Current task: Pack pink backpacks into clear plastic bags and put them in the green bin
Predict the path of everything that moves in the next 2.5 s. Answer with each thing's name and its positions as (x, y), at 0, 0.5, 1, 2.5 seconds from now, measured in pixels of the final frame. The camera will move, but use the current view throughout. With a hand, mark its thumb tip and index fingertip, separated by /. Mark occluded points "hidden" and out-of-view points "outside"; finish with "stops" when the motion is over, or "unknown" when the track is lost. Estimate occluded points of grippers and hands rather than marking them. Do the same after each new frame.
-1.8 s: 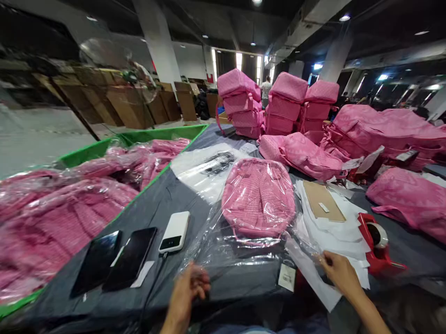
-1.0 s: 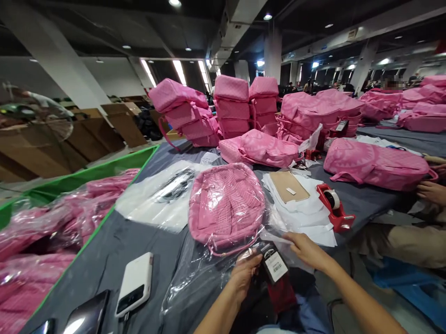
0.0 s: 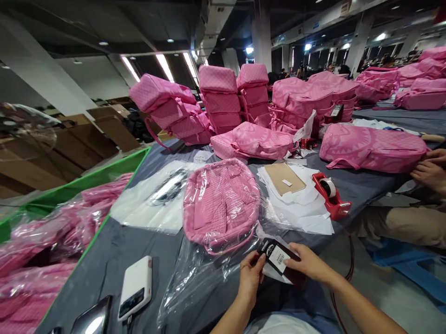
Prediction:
white tissue paper wrap: (272, 269) (283, 267) (278, 275) hidden
left hand: (268, 255)/(264, 258) (283, 257)/(291, 260) (274, 271)/(284, 269) (273, 229)/(270, 218)
right hand: (284, 256)/(286, 259) (295, 274)/(285, 260) unknown

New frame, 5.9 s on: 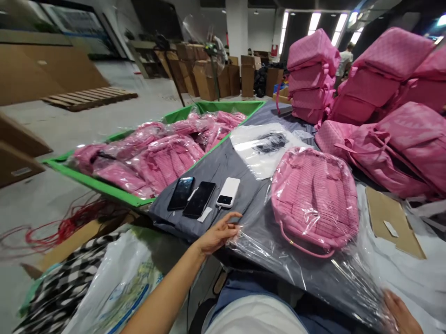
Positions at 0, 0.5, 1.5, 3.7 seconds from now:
clear plastic bag: (311, 223) (307, 223) (311, 218) (308, 213)
left hand: (239, 232)/(241, 219) (241, 233)/(239, 232) (306, 257)/(302, 242) (306, 234)/(291, 238)
right hand: (383, 291)/(378, 289) (396, 312)/(393, 310) (396, 279)/(380, 277) outside

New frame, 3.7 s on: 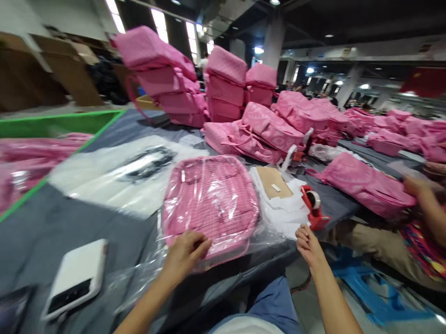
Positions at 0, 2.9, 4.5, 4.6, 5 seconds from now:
pink backpack: (210, 204) (210, 204) (211, 207) (219, 209) (191, 178)
clear plastic bag: (210, 215) (210, 215) (210, 218) (217, 218) (188, 183)
left hand: (214, 237)/(204, 252) (184, 245)/(180, 248) (170, 211)/(166, 223) (179, 211)/(180, 215) (197, 219)/(190, 198)
right hand: (305, 219)/(307, 231) (311, 221)/(318, 232) (271, 220)/(275, 212) unknown

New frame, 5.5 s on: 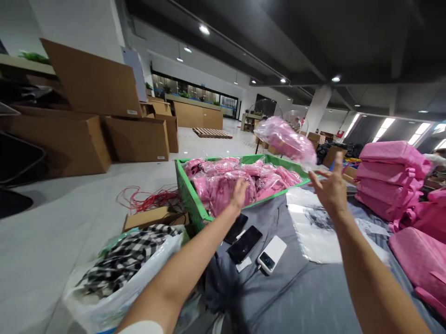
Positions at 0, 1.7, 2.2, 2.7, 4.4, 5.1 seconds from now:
left hand: (256, 180)/(258, 179) outside (342, 323)/(333, 294) unknown

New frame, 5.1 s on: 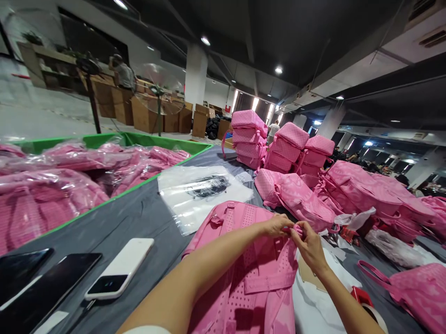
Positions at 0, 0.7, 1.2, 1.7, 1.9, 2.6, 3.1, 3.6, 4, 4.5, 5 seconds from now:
pink camouflage backpack: (244, 269) (240, 288) (246, 284) (242, 278) (246, 268) (245, 283) (244, 272) (237, 267) (228, 323) (237, 308) (234, 296)
left hand: (290, 235)/(292, 232) (257, 204)/(263, 208) outside (273, 229)/(267, 231) (275, 221)/(276, 214) (286, 239)/(293, 223) (266, 294)/(265, 286) (238, 217)/(240, 208) (229, 245)/(232, 236) (239, 229)/(236, 223) (259, 255)/(252, 236)
right hand: (292, 228)/(294, 229) (302, 229)/(304, 230) (301, 215)/(294, 222) (280, 215)/(284, 219) (280, 231)/(283, 230) (293, 220)/(296, 219) (266, 222)/(269, 213) (260, 226)/(262, 217) (261, 250)/(261, 240) (257, 235)/(261, 232) (264, 226)/(264, 223)

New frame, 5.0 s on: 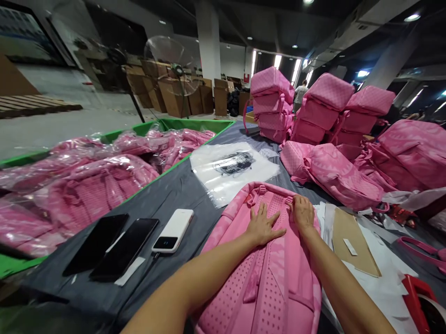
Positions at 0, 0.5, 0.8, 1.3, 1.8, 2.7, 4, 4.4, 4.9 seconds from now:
pink camouflage backpack: (263, 262) (267, 249) (271, 247) (268, 240) (267, 250) (264, 242) (254, 267) (259, 239) (260, 228)
left hand: (287, 231)/(279, 212) (284, 231)/(285, 218) (287, 231)/(285, 217) (287, 232)/(286, 217) (284, 227)/(289, 212) (272, 291)/(267, 292) (264, 284)/(265, 244) (269, 237)/(267, 210) (265, 234)/(264, 207)
right hand: (291, 202)/(291, 199) (296, 210)/(295, 201) (292, 202)/(293, 199) (260, 188)/(258, 182) (252, 190)/(252, 183) (268, 236)/(264, 227) (267, 228)/(260, 221) (271, 199)/(266, 193) (236, 189)/(240, 188)

